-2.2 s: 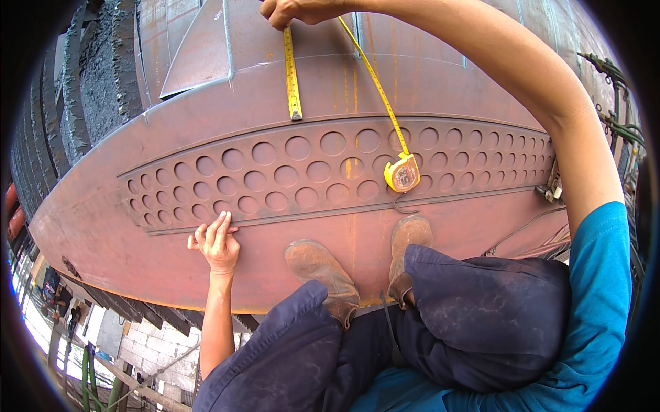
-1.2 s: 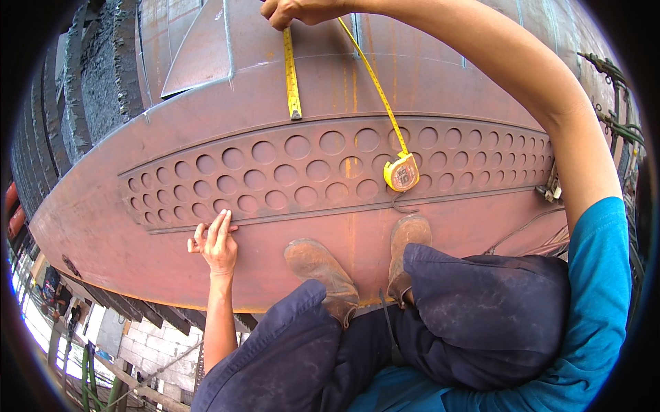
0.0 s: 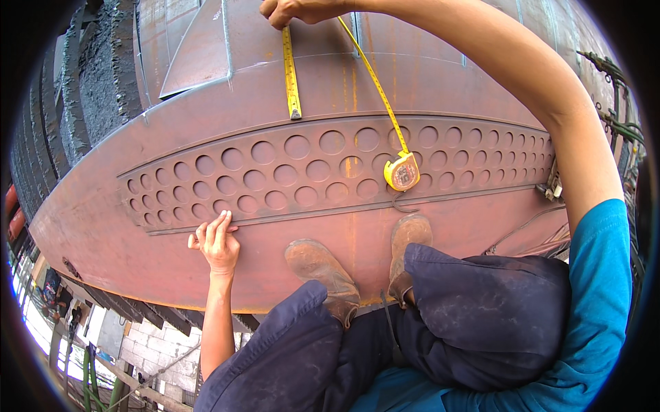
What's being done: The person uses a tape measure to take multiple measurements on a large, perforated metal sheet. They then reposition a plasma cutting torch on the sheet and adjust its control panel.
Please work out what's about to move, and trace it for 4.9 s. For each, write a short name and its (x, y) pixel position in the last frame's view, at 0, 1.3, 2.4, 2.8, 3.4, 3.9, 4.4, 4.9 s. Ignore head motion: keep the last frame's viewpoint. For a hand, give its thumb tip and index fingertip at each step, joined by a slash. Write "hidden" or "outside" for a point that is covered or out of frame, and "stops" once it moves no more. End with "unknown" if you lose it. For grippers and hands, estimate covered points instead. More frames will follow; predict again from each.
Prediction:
yellow tape measure: (402, 172) (399, 174) (399, 223) (533, 169) (569, 197) (548, 208) (510, 362) (572, 350)
portable cutting torch machine with hoses: (555, 182) (555, 182) (555, 182) (555, 182) (555, 182) (555, 182) (534, 184) (482, 176)
left hand: (222, 230)/(228, 214) (249, 86)/(246, 87) (365, 226)/(367, 216) (314, 205)/(317, 196) (332, 206)/(336, 200) (490, 176)/(485, 160) (471, 126)/(468, 122) (377, 136)/(392, 132)
right hand: (287, 16)/(298, 20) (383, 168)/(393, 128) (391, 235)/(388, 198) (529, 168)/(545, 154) (575, 180)/(569, 180) (552, 192)/(543, 191) (523, 361)/(523, 340) (584, 348)/(584, 327)

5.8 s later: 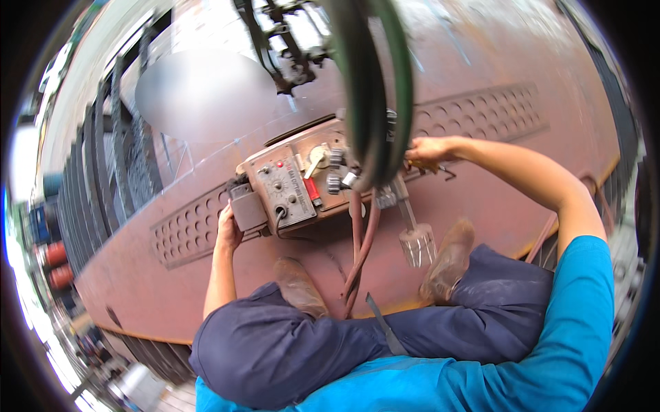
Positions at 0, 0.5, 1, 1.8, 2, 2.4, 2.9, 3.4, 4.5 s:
yellow tape measure: (421, 159) (415, 173) (429, 182) (448, 194) (488, 176) (543, 148) (555, 120) (523, 110) (512, 119)
portable cutting torch machine with hoses: (307, 175) (333, 177) (311, 180) (267, 184) stops
left hand: (234, 200)/(245, 195) (244, 326)/(237, 320) outside (443, 194)/(440, 193) (485, 173)/(471, 173) (460, 141)/(456, 134) (435, 69)/(432, 65) (476, 79)/(469, 81) (477, 86)/(470, 88)
right hand: (401, 156)/(408, 166) (388, 163)/(393, 175) (347, 175)/(345, 187) (449, 201)/(436, 188) (476, 183)/(466, 165) (543, 160)/(537, 145) (544, 122)/(542, 122) (521, 107)/(516, 102) (507, 126)/(509, 113)

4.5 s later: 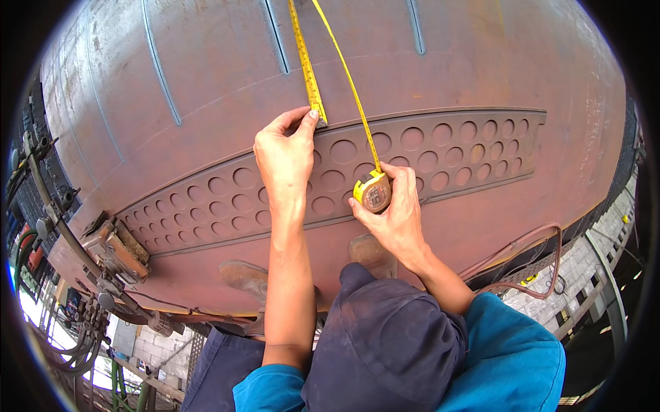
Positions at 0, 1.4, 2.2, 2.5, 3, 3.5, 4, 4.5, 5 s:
right hand: (357, 201)/(384, 165) (445, 204)/(437, 191) (437, 203)/(436, 191) stops

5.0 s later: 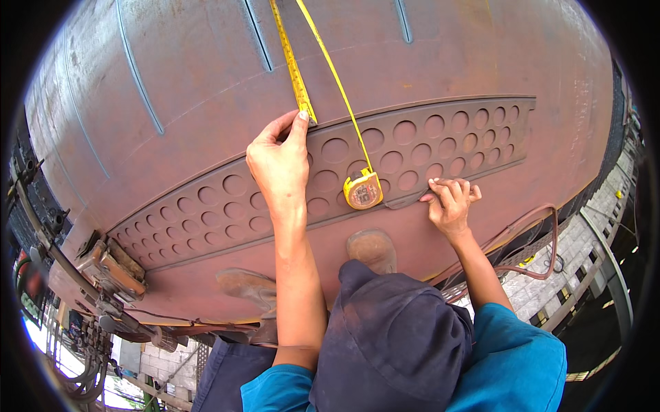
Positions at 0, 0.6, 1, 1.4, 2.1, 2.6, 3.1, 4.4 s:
yellow tape measure: (363, 191) (363, 190) (364, 191) (364, 190) (364, 190) (364, 191) (364, 190) (461, 241)
left hand: (305, 114)/(294, 114) (305, 113)/(295, 114) (305, 113)/(296, 114) (305, 114)/(296, 115) (306, 114)/(296, 115) (305, 115)/(295, 114) (304, 114)/(294, 115) (85, 251)/(83, 239)
right hand: (432, 194)/(432, 184) (431, 193)/(432, 185) (428, 195)/(431, 184) (428, 194)/(431, 183) (432, 192)/(432, 184) (430, 193)/(432, 184) (418, 205)/(432, 186) (451, 169)/(452, 165)

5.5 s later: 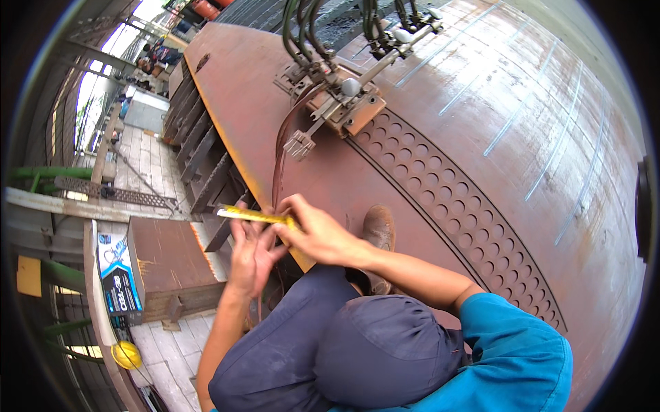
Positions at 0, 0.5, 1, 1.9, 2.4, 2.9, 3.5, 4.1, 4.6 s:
yellow tape measure: (290, 224) (267, 257) (255, 226) (245, 290) (258, 168) (376, 103) (368, 114) (336, 134) (372, 117)
portable cutting torch machine with hoses: (340, 101) (341, 99) (345, 106) (438, 178) (478, 214) (479, 225) stops
left hand: (248, 226)/(254, 205) (247, 250)/(258, 245) (240, 217)/(249, 214) (227, 273)/(242, 275) (240, 147)/(254, 149) (372, 83)/(385, 94) (347, 95)/(360, 104) (320, 94)/(325, 95) (333, 68)/(336, 67)
right hand: (278, 231)/(283, 213) (374, 118)/(374, 123) (378, 124)/(375, 127) (494, 229)/(485, 224) (525, 281)/(528, 274) (574, 260)/(588, 255) (360, 108)/(372, 107) (331, 142)/(346, 148) (393, 160)/(399, 166)

